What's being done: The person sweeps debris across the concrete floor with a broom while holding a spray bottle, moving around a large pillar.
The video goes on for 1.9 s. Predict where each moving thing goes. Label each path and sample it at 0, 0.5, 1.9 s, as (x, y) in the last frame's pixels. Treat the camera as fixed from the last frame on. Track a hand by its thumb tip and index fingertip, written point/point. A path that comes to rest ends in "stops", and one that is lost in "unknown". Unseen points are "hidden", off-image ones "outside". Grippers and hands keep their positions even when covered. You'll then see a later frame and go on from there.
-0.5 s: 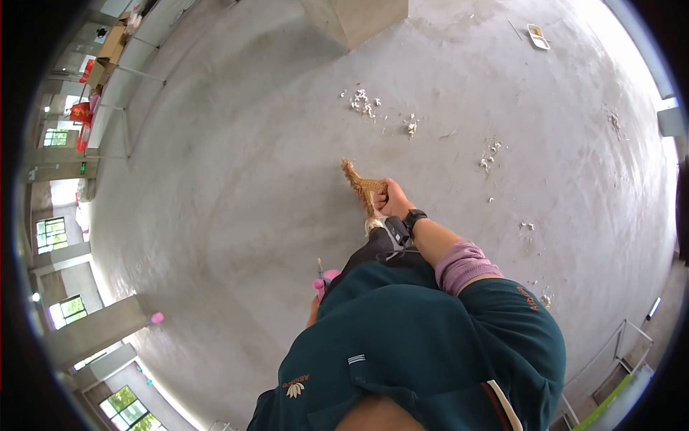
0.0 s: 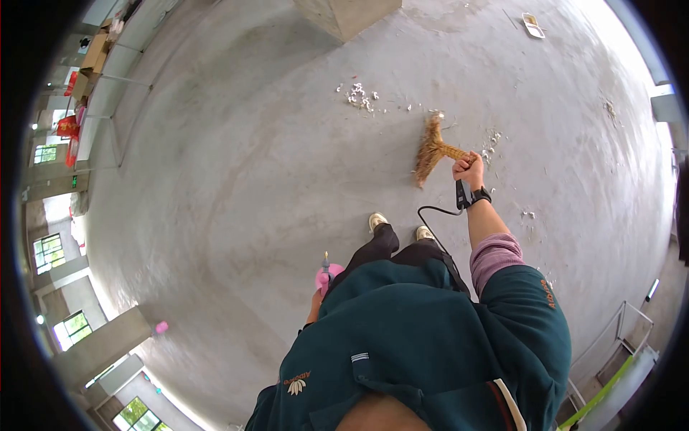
straw broom: (439, 150) (380, 150) (377, 94)
pink spray bottle: hidden (327, 263) (312, 206)
small clump of white debris: (436, 114) (463, 111) (463, 111)
right hand: (469, 151)/(469, 159) (392, 167)/(394, 175) (391, 109)/(393, 115)

